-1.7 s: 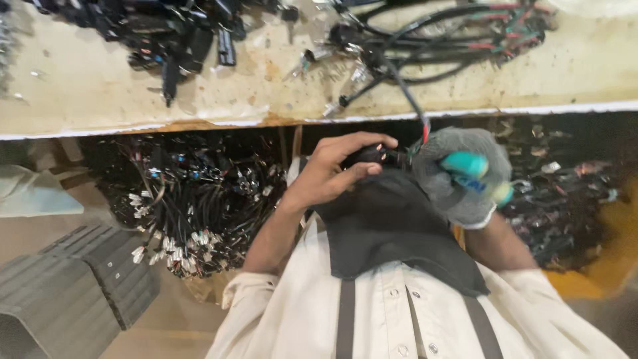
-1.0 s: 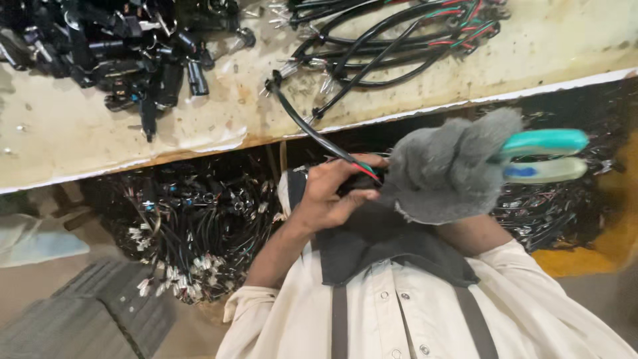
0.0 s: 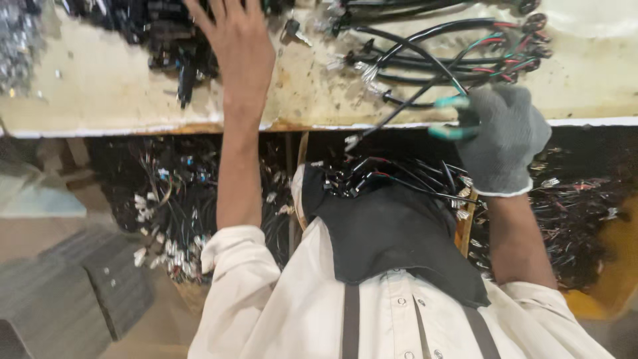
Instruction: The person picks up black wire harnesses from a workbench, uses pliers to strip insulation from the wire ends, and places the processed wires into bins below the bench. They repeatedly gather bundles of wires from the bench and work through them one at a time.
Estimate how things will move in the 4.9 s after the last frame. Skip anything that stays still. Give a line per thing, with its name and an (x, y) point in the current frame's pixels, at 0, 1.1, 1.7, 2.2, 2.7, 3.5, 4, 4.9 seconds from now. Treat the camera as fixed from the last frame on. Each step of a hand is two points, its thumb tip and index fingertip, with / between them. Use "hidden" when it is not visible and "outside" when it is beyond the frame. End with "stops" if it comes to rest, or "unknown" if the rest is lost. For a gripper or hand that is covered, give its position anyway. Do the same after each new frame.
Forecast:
teal-handled pliers: (459, 118) (449, 162) (542, 132) (566, 100) (428, 30) (463, 92) (529, 79) (525, 171)
black wire harness: (417, 50) (371, 92) (368, 136) (387, 99) hidden hidden hidden hidden
black wire harness: hidden hidden hidden hidden hidden (398, 69) (418, 57) (338, 127)
black switch barrel: hidden (391, 161) (394, 199) (409, 180) hidden hidden hidden hidden
black switch barrel: hidden hidden hidden hidden hidden hidden (322, 117) (380, 179)
left hand: (261, 7)/outside (400, 173)/(405, 147) (407, 212)/(407, 151) (413, 196)/(430, 145) (242, 67)/(199, 31) (302, 68)/(290, 56) (324, 122)/(327, 90) (396, 185)/(400, 157)
right hand: (455, 107)/(466, 99) (414, 175)/(418, 158) (486, 156)/(491, 130) (470, 131)/(484, 99) (445, 21)/(444, 1) (468, 99)/(481, 82) (477, 95)/(491, 84) (475, 173)/(469, 173)

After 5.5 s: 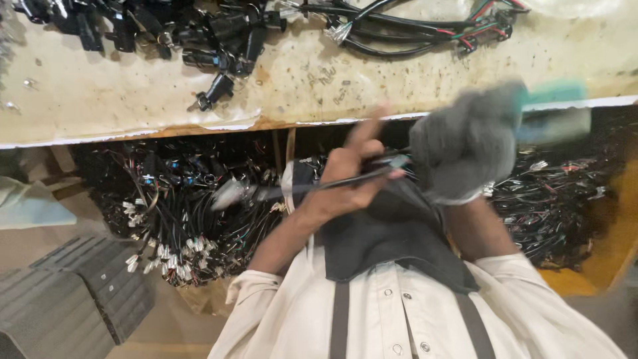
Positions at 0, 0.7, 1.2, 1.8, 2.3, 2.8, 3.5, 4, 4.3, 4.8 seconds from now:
teal-handled pliers: (538, 113) (493, 77) (447, 112) (439, 127) (407, 201) (420, 144) (530, 169) (464, 90) (439, 73) (448, 76)
black wire harness: hidden hidden (370, 70) (363, 62) (369, 77) (350, 81) (325, 114) (413, 171) hidden hidden
black switch barrel: (216, 91) (231, 92) (361, 143) (366, 146) (370, 154) (369, 157) (362, 179) hidden hidden hidden
left hand: (399, 179)/(397, 125) (249, 94)/(226, 76) (372, 151)/(367, 128) (377, 155)/(382, 133) (379, 158)/(387, 141) (381, 157)/(380, 142) (368, 180)/(385, 159) (362, 184)/(375, 143) (276, 48)/(247, 16) (366, 147)/(375, 124)
right hand: (448, 122)/(455, 104) (505, 60)/(503, 40) (447, 103)/(452, 89) (421, 119)/(438, 94) (407, 169)/(397, 161) (388, 159)/(392, 150) (441, 142)/(434, 136) (434, 94)/(443, 85) (434, 73)/(448, 68) (434, 81)/(450, 47)

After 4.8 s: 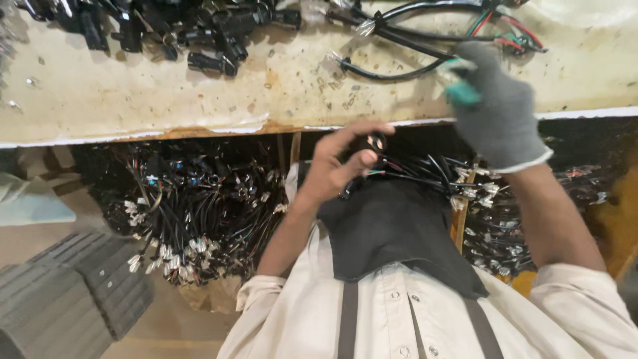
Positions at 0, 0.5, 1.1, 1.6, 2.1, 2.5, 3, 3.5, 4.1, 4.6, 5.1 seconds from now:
teal-handled pliers: (461, 82) (437, 165) (561, 164) (442, 49) (457, 95) (520, 77) (558, 162) (536, 184) (431, 114) (432, 116) (400, 193)
black wire harness: (404, 42) (367, 70) (360, 93) (414, 156) hidden hidden hidden hidden hidden hidden hidden
black wire harness: hidden hidden hidden hidden (393, 62) (423, 41) (334, 105) (318, 119) (410, 184) hidden hidden
black wire harness: (419, 73) (419, 73) (419, 73) (419, 73) (419, 73) (419, 73) (419, 73) (419, 73) (368, 80) (382, 67) (362, 79)
black switch barrel: (369, 145) (380, 155) (384, 170) hidden hidden hidden hidden hidden hidden hidden hidden
black switch barrel: hidden hidden hidden hidden hidden (353, 123) (384, 156) (375, 177) hidden hidden hidden
black switch barrel: hidden hidden hidden hidden hidden hidden hidden hidden hidden (345, 116) (374, 150)
left hand: (375, 153)/(385, 129) (392, 160)/(395, 140) (386, 174)/(394, 158) (376, 194)/(393, 156) (291, 35)/outside (352, 120)/(368, 107) (401, 160)/(403, 144) (372, 177)/(373, 118) (265, 62)/(256, 36) (357, 133)/(354, 104) (391, 157)/(397, 135)
right hand: (445, 86)/(464, 52) (404, 150)/(412, 137) (463, 150)/(460, 134) (420, 69)/(419, 59) (457, 96)/(480, 88) (487, 78)/(501, 60) (446, 158)/(448, 150) (431, 164)/(435, 174) (448, 100)/(451, 86) (433, 109)/(445, 103) (405, 164)/(403, 151)

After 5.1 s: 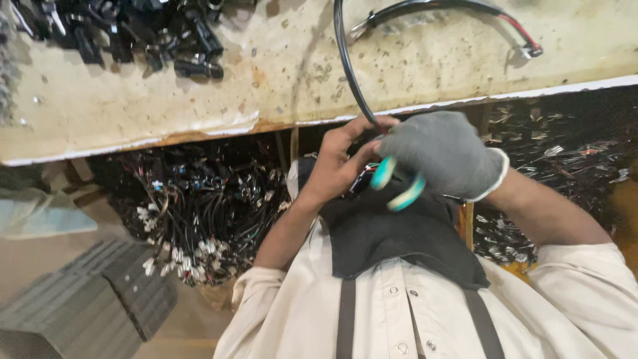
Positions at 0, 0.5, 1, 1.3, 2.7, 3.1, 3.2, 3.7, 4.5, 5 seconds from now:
teal-handled pliers: (397, 183) (536, 108) (508, 63) (511, 44) (522, 108) outside outside outside (395, 62) (478, 57)
black wire harness: (349, 70) (349, 85) (415, 168) hidden hidden hidden hidden hidden hidden hidden
black wire harness: (454, 3) (454, 3) (436, 7) outside (332, 133) (412, 160) (416, 160) hidden hidden hidden
bundle of black wire harnesses: hidden hidden hidden hidden hidden outside outside outside (378, 9) (353, 33)
black switch barrel: (367, 142) (375, 158) hidden hidden hidden hidden hidden hidden hidden hidden
black switch barrel: hidden hidden hidden (222, 107) (375, 162) hidden hidden hidden hidden hidden
left hand: (385, 146)/(389, 125) (392, 163)/(395, 133) (220, 90)/(210, 65) (252, 107)/(226, 90) (393, 163)/(396, 141) (363, 173)/(372, 135) (357, 175)/(358, 140) (169, 33)/(121, 9) (248, 37)/(235, 33) (277, 73)/(261, 57)
right hand: (400, 153)/(396, 140) (462, 122)/(450, 126) (503, 59)/(530, 52) (512, 47)/(543, 36) (466, 129)/(461, 133) outside unknown

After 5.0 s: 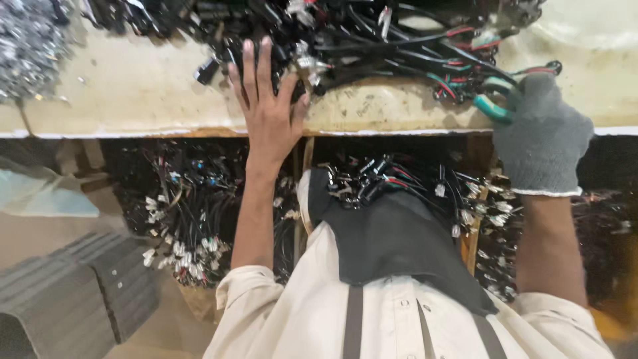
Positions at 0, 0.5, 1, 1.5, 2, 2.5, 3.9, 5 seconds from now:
teal-handled pliers: (496, 100) (473, 205) (562, 179) (482, 115) (438, 51) (424, 129) (576, 183) (439, 127)
black wire harness: hidden (428, 115) (406, 104) (422, 134) (433, 202) hidden hidden hidden
black wire harness: hidden hidden hidden hidden hidden (379, 79) (351, 117) hidden
black switch barrel: hidden (376, 164) (386, 173) (406, 210) hidden hidden hidden hidden
left hand: (310, 88)/(297, 72) (379, 176)/(387, 154) (396, 182)/(398, 161) (433, 237)/(449, 183) (386, 217)/(390, 195) (284, 72)/(262, 47) (394, 184)/(396, 164) unknown
right hand: (494, 101)/(524, 96) (425, 192)/(439, 180) (452, 193)/(461, 173) (442, 103)/(450, 96) (464, 50)/(453, 37) (425, 121)/(433, 108) (458, 179)/(471, 180) (440, 125)/(455, 115)

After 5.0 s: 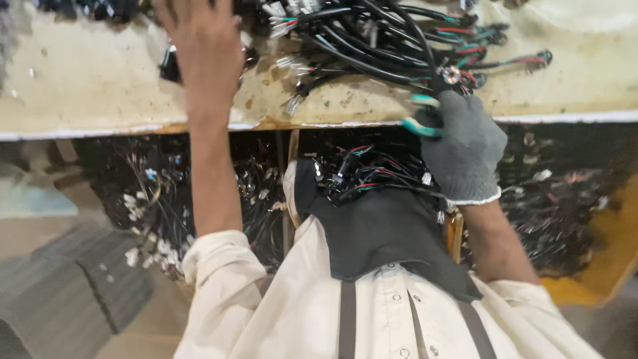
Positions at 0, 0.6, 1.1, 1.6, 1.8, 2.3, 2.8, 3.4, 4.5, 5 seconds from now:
teal-handled pliers: (425, 116) (463, 190) (583, 174) (517, 84) (444, 29) (444, 32) (438, 109) (420, 108) (527, 116) (495, 61)
black wire harness: (419, 38) (424, 79) (412, 83) (411, 84) (486, 133) (415, 183) hidden hidden hidden hidden
black wire harness: hidden hidden hidden hidden hidden hidden (392, 32) (387, 48) (350, 103) (403, 179)
black switch barrel: hidden (388, 156) (383, 163) (385, 166) (457, 224) hidden hidden hidden hidden hidden
black switch barrel: hidden hidden hidden hidden hidden hidden outside (365, 163) (376, 181) hidden
right hand: (426, 113)/(441, 103) (422, 155)/(426, 152) (484, 160)/(466, 162) (478, 105)/(470, 122) (419, 38)/(412, 43) (455, 41)/(458, 27) (437, 102)/(451, 88) (425, 112)/(445, 86) (447, 143)/(455, 129) (481, 67)/(487, 53)

